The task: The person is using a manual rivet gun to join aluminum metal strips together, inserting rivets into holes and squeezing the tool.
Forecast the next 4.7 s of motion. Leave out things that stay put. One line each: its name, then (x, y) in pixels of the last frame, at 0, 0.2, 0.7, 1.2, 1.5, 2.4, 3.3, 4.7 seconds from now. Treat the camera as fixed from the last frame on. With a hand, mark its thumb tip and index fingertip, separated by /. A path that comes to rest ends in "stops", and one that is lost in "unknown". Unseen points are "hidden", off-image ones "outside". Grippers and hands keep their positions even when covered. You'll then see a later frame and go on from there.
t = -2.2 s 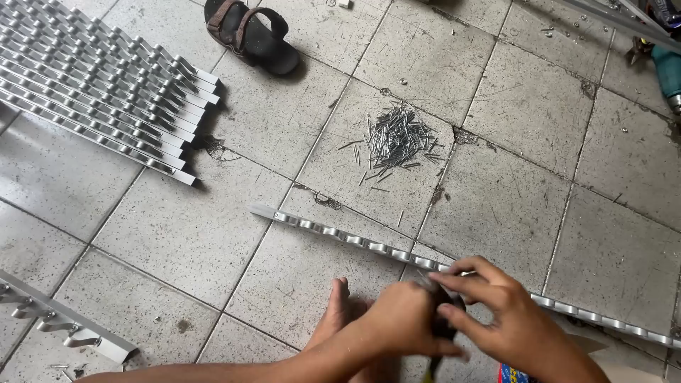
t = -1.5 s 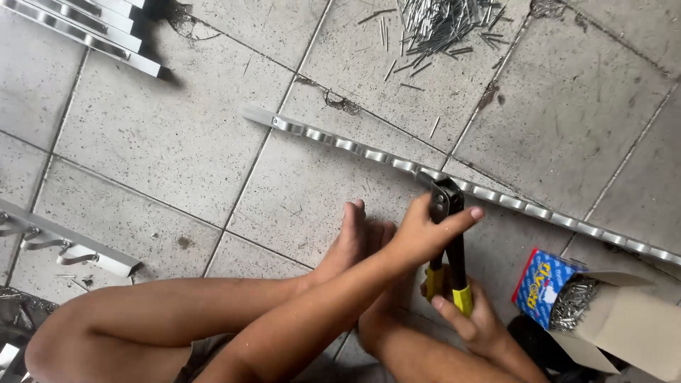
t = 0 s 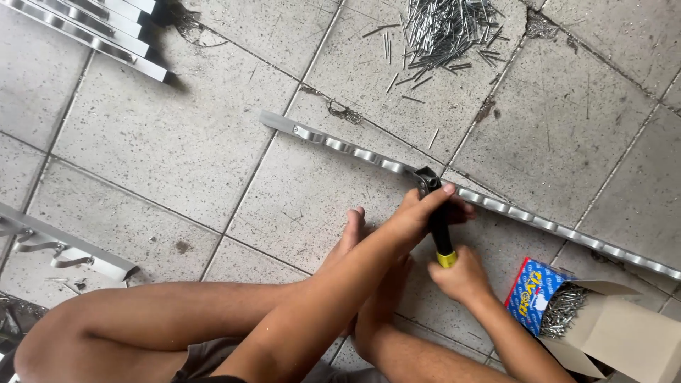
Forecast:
black rivet gun with yellow grips: (438, 221) (436, 218) (439, 216) (445, 224) (439, 228) (425, 223) (429, 234) (434, 232)
long aluminum strip with hooks: (502, 209) (499, 206) (502, 200) (509, 199) (504, 206) (495, 200) (470, 198) (490, 203)
left hand: (453, 182)/(460, 204) (429, 176)/(444, 205) (428, 172)/(442, 192) (422, 181)/(440, 198) (412, 181)/(433, 199) (409, 175)/(430, 190) (414, 187)/(428, 209) (419, 179)/(429, 199)
right hand: (434, 268)/(449, 268) (431, 269)/(445, 271) (429, 259)/(446, 268) (473, 293)/(479, 290) (467, 296)/(479, 298) (413, 267)/(424, 276) (439, 290)/(446, 292) (446, 289)/(449, 289)

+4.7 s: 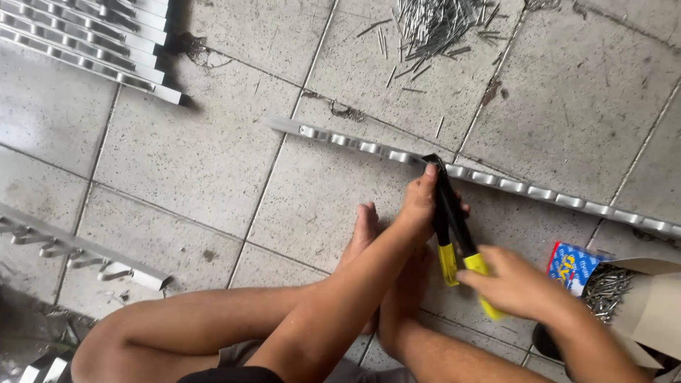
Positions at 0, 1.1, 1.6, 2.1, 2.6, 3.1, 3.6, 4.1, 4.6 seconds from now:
black rivet gun with yellow grips: (450, 220) (569, 230) (447, 264) (443, 264) (478, 287) (477, 297) (476, 265) (437, 215) (443, 191)
long aluminum strip with hooks: (509, 185) (500, 184) (500, 184) (500, 184) (500, 184) (500, 184) (500, 184) (500, 184) (460, 188)
small silver rivet: hidden hidden hidden hidden (514, 230) (461, 247) (442, 208) hidden hidden
left hand: (429, 167)/(444, 186) (561, 268)/(550, 233) (454, 290)/(417, 263) (445, 297)/(417, 261) (471, 319)/(463, 283) (466, 323)/(457, 295) (502, 293)/(470, 263) (443, 172)/(438, 177) (416, 157)/(439, 188)
right hand: (465, 278)/(470, 278) (581, 349)/(552, 330) (594, 303)/(598, 302) (593, 295)/(609, 282) (529, 242)/(522, 226) (472, 247)/(460, 230) (525, 268)/(513, 223) (430, 259)/(431, 246) (452, 235)/(477, 202)

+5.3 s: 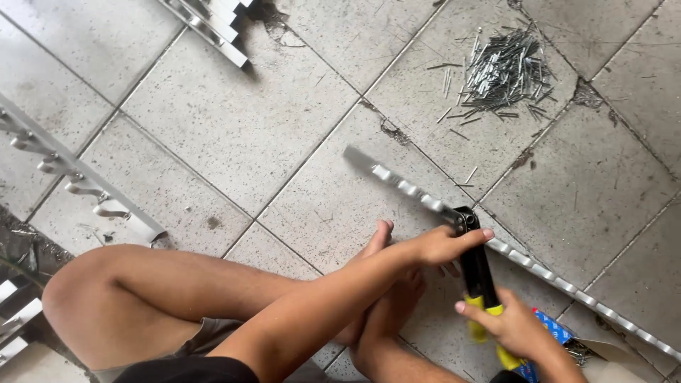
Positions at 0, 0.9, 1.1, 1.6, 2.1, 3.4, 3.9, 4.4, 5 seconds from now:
black rivet gun with yellow grips: (477, 271) (471, 271) (473, 268) (470, 264) (475, 268) (463, 255) (471, 261) (471, 261) (472, 273)
long aluminum strip with hooks: (524, 261) (544, 256) (542, 261) (544, 255) (544, 258) (542, 253) (547, 254) (551, 250) (549, 261)
left hand: (484, 234)/(467, 260) (465, 223)/(476, 241) (468, 216)/(476, 238) (464, 213)/(471, 236) (465, 223)/(464, 244) (457, 210)/(469, 242) (464, 214)/(475, 237) (461, 211)/(477, 236) (499, 242)/(484, 245)
right hand: (462, 309)/(470, 307) (475, 331)/(478, 319) (474, 328)/(475, 325) (450, 314)/(469, 312) (489, 341)/(478, 321) (445, 295)/(453, 300) (466, 323)/(466, 317) (455, 308)/(454, 305) (451, 309)/(462, 320)

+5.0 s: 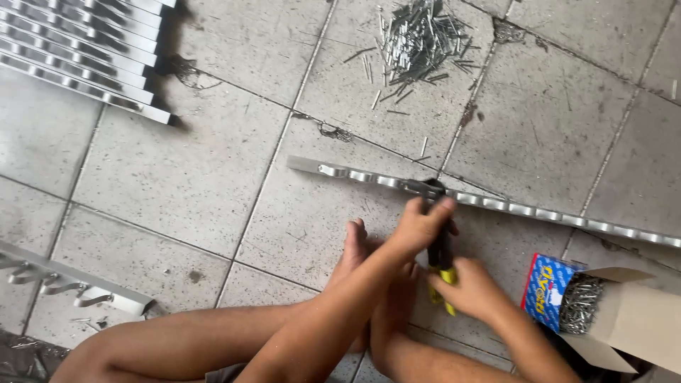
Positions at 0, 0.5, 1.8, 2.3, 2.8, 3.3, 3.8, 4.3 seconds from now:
black rivet gun with yellow grips: (439, 239) (491, 263) (479, 299) (476, 307) (475, 308) (424, 235) (407, 230) (424, 222)
small silver rivet: hidden hidden (463, 250) (463, 242) (457, 252) (371, 180) hidden hidden
left hand: (450, 202)/(442, 208) (492, 289)/(487, 256) (466, 321)/(451, 290) (461, 327)/(450, 302) (459, 326)/(453, 305) (440, 202)/(428, 210) (400, 194)/(408, 206) (415, 180)/(416, 203)
right hand: (433, 281)/(447, 287) (568, 304)/(572, 304) (485, 259)/(468, 235) (466, 239)/(459, 239) (462, 247)/(463, 250) (449, 319)/(410, 277) (405, 280)/(421, 282) (420, 274)/(448, 272)

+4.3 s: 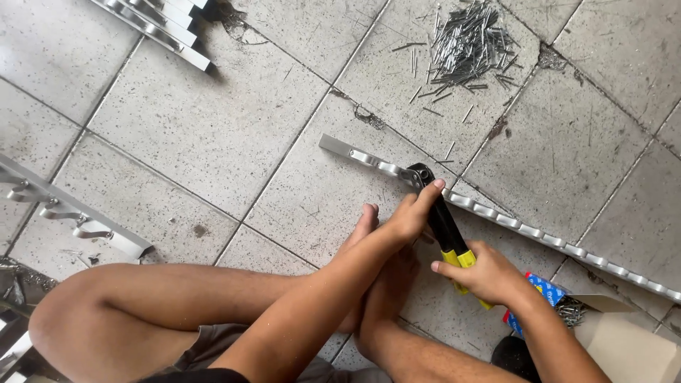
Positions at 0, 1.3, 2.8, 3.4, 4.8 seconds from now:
black rivet gun with yellow grips: (445, 224) (433, 226) (429, 215) (441, 214) (432, 216)
long aluminum strip with hooks: (513, 223) (521, 212) (522, 214) (527, 210) (535, 221)
left hand: (451, 181)/(437, 205) (418, 163)/(435, 199) (418, 165)/(439, 199) (423, 158)/(433, 188) (428, 162)/(441, 194)
right hand: (432, 272)/(456, 276) (431, 280)/(450, 278) (414, 262)/(425, 257) (451, 272)/(472, 281) (414, 255)/(422, 260)

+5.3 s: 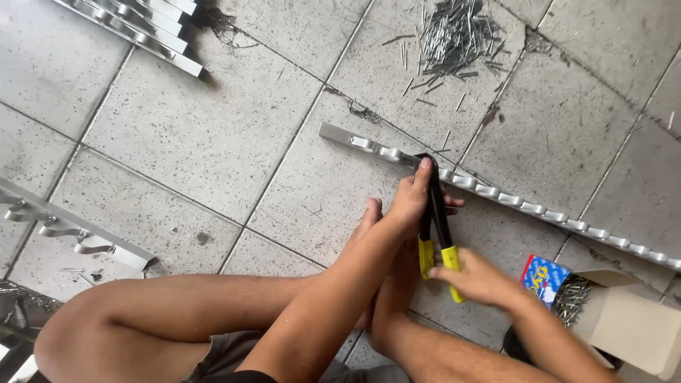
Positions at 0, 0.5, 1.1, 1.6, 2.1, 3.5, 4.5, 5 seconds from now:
black rivet gun with yellow grips: (436, 215) (434, 206) (443, 232) (446, 225) (455, 222) (451, 210) (442, 209) (455, 202)
left hand: (425, 158)/(439, 191) (432, 160)/(445, 194) (466, 223)/(451, 221) (469, 222)/(453, 219) (414, 194)/(408, 166) (387, 165)/(384, 152) (385, 161)/(381, 151) (384, 160)/(379, 152)
right hand: (431, 272)/(444, 271) (419, 248)/(431, 259) (425, 273)/(430, 279) (437, 265)/(440, 268) (458, 253)/(450, 267) (447, 245)/(439, 256) (440, 245)/(433, 262) (446, 241)/(435, 250)

